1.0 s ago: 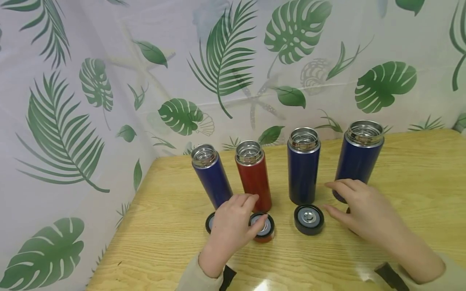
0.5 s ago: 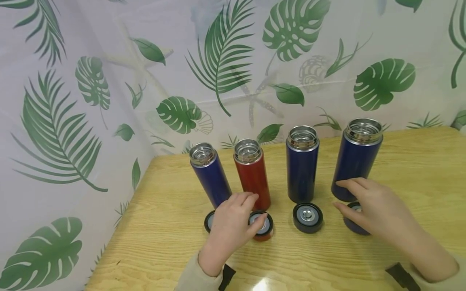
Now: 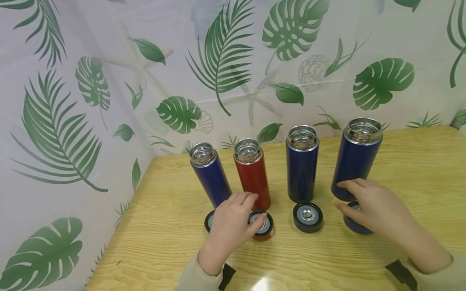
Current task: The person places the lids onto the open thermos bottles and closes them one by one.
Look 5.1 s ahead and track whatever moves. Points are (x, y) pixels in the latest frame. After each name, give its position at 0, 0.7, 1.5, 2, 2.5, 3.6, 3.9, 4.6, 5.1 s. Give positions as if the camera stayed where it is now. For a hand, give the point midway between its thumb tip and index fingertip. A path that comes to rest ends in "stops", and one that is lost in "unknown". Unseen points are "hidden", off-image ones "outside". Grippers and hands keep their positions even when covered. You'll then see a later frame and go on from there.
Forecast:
blue thermos lid: (358, 218) (358, 218) (358, 218) (358, 217) (358, 217) (351, 207) (347, 201) (362, 186) (381, 179)
left hand: (267, 200) (266, 200) (266, 199) (266, 199) (266, 200) (268, 201) (269, 201) (278, 203) (290, 197)
right hand: (335, 191) (338, 197) (341, 207) (343, 210) (344, 210) (339, 202) (335, 197) (347, 182) (364, 174)

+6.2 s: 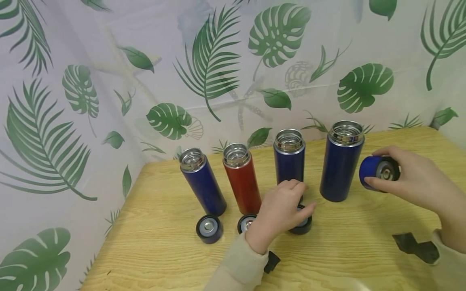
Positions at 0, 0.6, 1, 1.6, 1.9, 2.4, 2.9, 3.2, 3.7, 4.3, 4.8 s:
blue thermos lid: (379, 172) (380, 169) (380, 169) (382, 167) (383, 167) (386, 164) (391, 155) (394, 152) (396, 149) (398, 147) (398, 139)
left hand: (312, 192) (330, 186) (333, 176) (340, 168) (343, 164) (340, 160) (335, 157) (337, 157) (338, 157) (338, 158) (340, 166)
right hand: (364, 166) (367, 162) (367, 162) (368, 160) (371, 160) (374, 158) (381, 148) (386, 144) (389, 140) (393, 138) (394, 130)

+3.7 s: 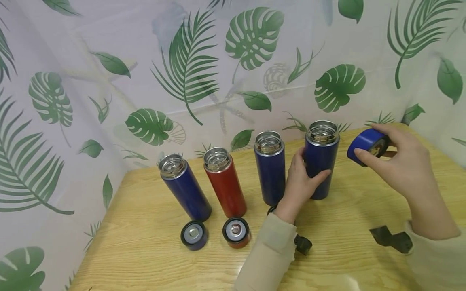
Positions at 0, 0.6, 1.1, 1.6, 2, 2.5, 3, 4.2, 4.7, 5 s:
blue thermos lid: (368, 146) (369, 144) (369, 136) (365, 130) (356, 131) (336, 138) (332, 141) (329, 146) stops
blue thermos bottle: (320, 160) (319, 161) (321, 168) (323, 174) (324, 177) stops
left hand: (317, 155) (317, 157) (319, 164) (320, 170) (319, 173) (319, 174) (319, 174) (319, 174) (319, 172) (319, 169)
right hand: (361, 138) (365, 136) (364, 128) (363, 125) (355, 129) (339, 143) (337, 147) (333, 152) (332, 140) (328, 142)

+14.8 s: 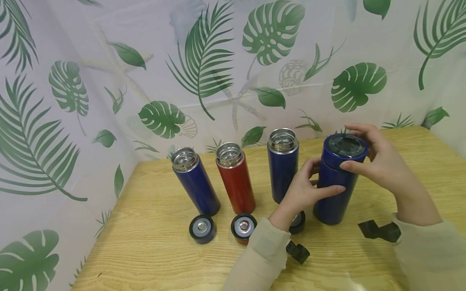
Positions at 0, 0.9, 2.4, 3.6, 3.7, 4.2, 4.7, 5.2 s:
right hand: (340, 145) (345, 142) (345, 145) (347, 142) (346, 143) (341, 145) (351, 139) (348, 143)

